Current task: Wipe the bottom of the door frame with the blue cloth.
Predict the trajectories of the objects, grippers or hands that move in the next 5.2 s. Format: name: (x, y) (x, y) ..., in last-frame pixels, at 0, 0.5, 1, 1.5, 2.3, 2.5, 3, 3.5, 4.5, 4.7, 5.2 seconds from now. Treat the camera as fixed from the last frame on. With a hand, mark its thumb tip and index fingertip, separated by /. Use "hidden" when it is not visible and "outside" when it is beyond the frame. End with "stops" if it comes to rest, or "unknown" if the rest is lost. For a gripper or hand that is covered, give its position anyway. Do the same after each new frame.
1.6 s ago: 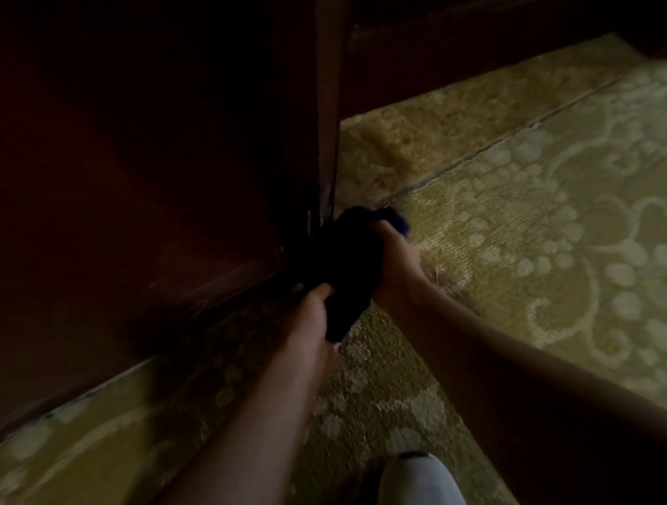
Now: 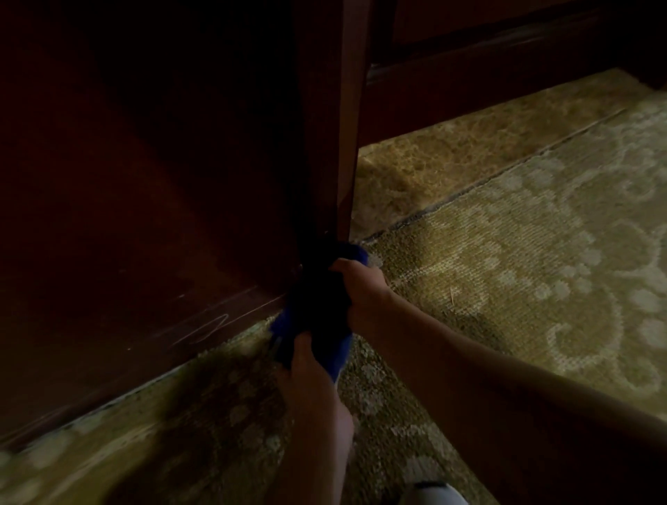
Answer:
blue cloth: (319, 309) (324, 306) (314, 311) (307, 320) (238, 326) (222, 304) (257, 321) (256, 324) (225, 347) (189, 348) (178, 369)
right hand: (328, 269)/(336, 270) (333, 263)/(331, 255) (306, 264)/(310, 248) (306, 270)/(313, 258) (272, 284)/(280, 287) (274, 257)/(269, 261) (292, 276)/(288, 271) (285, 282)/(286, 279) (243, 316)/(247, 303) (219, 306)/(218, 298) (204, 329)/(207, 316)

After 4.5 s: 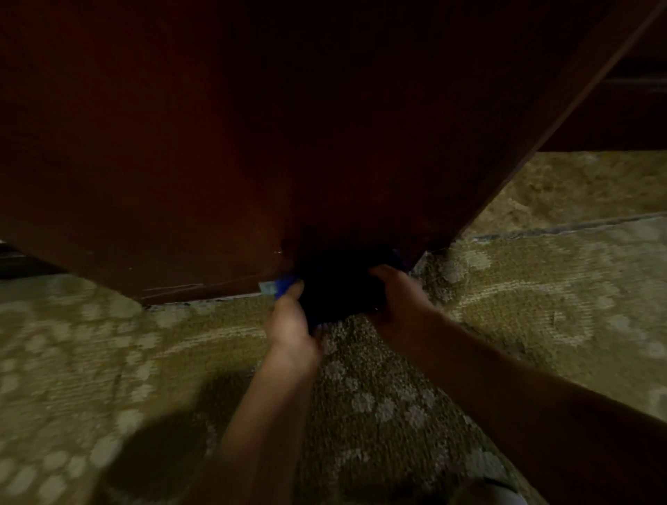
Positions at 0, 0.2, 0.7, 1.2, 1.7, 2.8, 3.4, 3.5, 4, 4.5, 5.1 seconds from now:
blue cloth: (338, 285) (321, 271) (302, 287) (273, 297) (253, 302) (167, 323) (126, 270) (149, 292) (110, 298) (120, 310) (94, 300)
left hand: (305, 278)/(311, 275) (276, 257)/(278, 255) (262, 279)/(271, 272) (226, 288)/(234, 283) (208, 301)/(217, 294) (104, 310)/(122, 312) (41, 257)/(71, 247) (80, 270)/(106, 267) (60, 284)/(71, 275) (91, 282)/(98, 271) (55, 282)/(37, 264)
right hand: (365, 263)/(363, 255) (359, 245)/(350, 240) (335, 261)/(331, 253) (299, 274)/(304, 266) (267, 279)/(283, 275) (194, 316)/(221, 311) (174, 248)/(160, 233) (183, 269)/(183, 257) (144, 278)/(139, 266) (146, 311)/(143, 300) (136, 277)/(139, 266)

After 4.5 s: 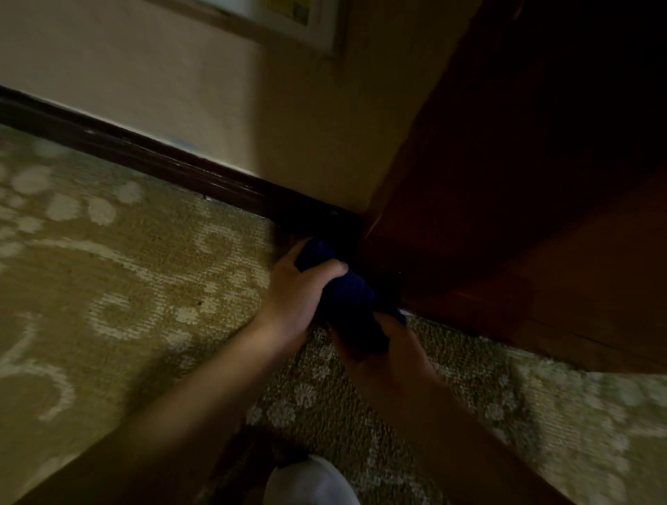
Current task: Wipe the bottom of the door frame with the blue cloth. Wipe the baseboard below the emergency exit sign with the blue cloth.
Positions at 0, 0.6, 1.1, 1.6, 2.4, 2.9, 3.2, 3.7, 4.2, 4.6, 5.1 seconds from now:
blue cloth: (348, 295) (362, 288) (358, 298) (364, 298) (295, 278) (236, 259) (277, 247) (278, 232) (282, 230) (241, 207) (176, 181)
left hand: (343, 261)/(340, 247) (348, 260)/(353, 241) (343, 279)/(338, 256) (349, 276)/(346, 259) (265, 262)/(261, 260) (198, 224)/(206, 228) (240, 234)/(249, 241) (253, 233)/(250, 231) (252, 217)/(249, 221) (211, 198)/(204, 200) (146, 168)/(141, 175)
right hand: (372, 307)/(363, 291) (401, 282)/(393, 267) (392, 293)/(388, 283) (396, 292)/(390, 278) (316, 280)/(316, 276) (269, 267)/(261, 275) (303, 230)/(332, 238) (304, 216)/(324, 216) (314, 211)/(332, 219) (264, 196)/(270, 197) (208, 176)/(209, 179)

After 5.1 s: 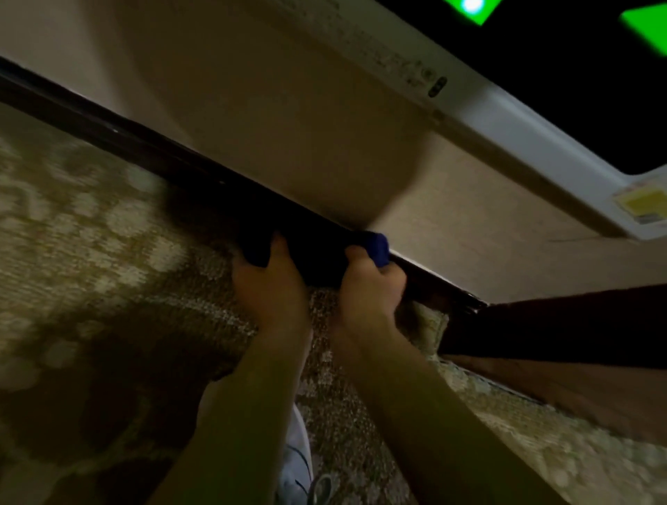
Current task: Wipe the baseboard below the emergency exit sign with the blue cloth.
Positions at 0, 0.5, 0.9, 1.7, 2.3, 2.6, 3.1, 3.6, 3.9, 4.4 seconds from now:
blue cloth: (315, 250) (402, 298) (341, 272) (341, 261) (305, 243) (236, 213) (186, 193) (199, 226) (38, 247) (203, 233)
left hand: (284, 233)/(262, 230) (375, 263)/(361, 257) (316, 240)/(289, 234) (304, 230)/(275, 232) (259, 205)/(244, 204) (192, 164)/(178, 165) (139, 142)/(123, 153) (146, 195)/(136, 178) outside (166, 218)/(160, 192)
right hand: (351, 250)/(360, 259) (427, 305)/(421, 297) (363, 278)/(363, 267) (363, 266)/(358, 266) (329, 241)/(324, 243) (272, 221)/(272, 220) (221, 196)/(226, 202) (237, 221)/(241, 215) (86, 236)/(90, 235) (242, 245)/(234, 228)

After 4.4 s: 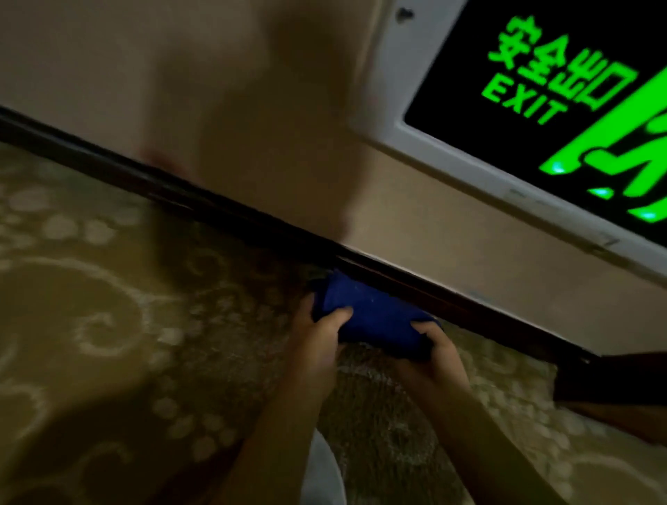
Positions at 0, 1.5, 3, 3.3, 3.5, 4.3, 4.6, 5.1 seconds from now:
blue cloth: (375, 317) (301, 262) (273, 275) (284, 263) (285, 270) (213, 256) (244, 255) (210, 240)
left hand: (351, 308)/(336, 286) (266, 230)/(246, 232) (246, 246)/(235, 251) (260, 241)/(247, 243) (257, 240)/(244, 240) (174, 227)/(169, 230) (211, 229)/(203, 228) (177, 210)/(169, 213)
right hand: (407, 324)/(395, 310) (329, 263)/(334, 267) (307, 278)/(302, 272) (316, 247)/(298, 264) (308, 269)/(304, 263) (242, 260)/(245, 254) (266, 254)/(279, 260) (237, 238)/(241, 241)

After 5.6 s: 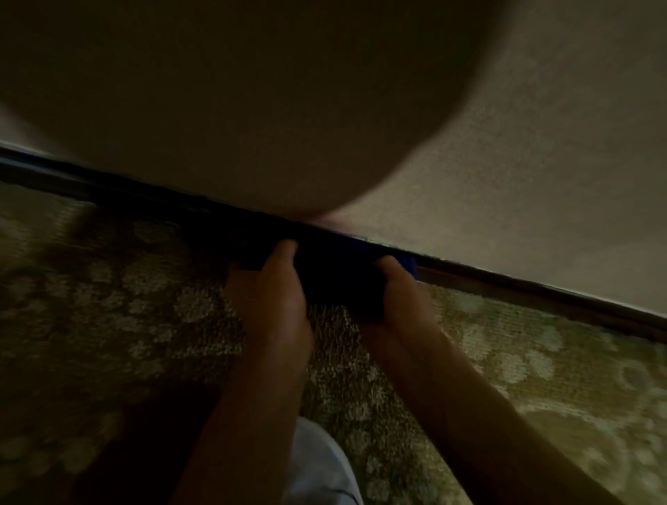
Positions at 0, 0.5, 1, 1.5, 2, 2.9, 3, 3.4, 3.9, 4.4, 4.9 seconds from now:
blue cloth: (333, 269) (289, 257) (311, 270) (322, 267) (366, 277) (230, 250) (242, 249) (156, 226) (72, 201) (113, 305) (177, 251)
left hand: (292, 235)/(266, 245) (238, 220)/(232, 241) (262, 258)/(243, 256) (272, 232)/(251, 232) (317, 244)/(290, 241) (189, 244)/(161, 221) (192, 221)/(172, 209) (90, 177)/(92, 199) outside/(23, 189) (27, 294)/(35, 267) (119, 229)/(103, 213)
right hand: (361, 265)/(362, 264) (316, 257)/(320, 257) (339, 265)/(319, 253) (350, 260)/(332, 251) (395, 264)/(388, 266) (269, 238)/(263, 231) (280, 241)/(271, 232) (193, 224)/(192, 219) (98, 204)/(115, 200) (172, 292)/(155, 279) (219, 258)/(227, 246)

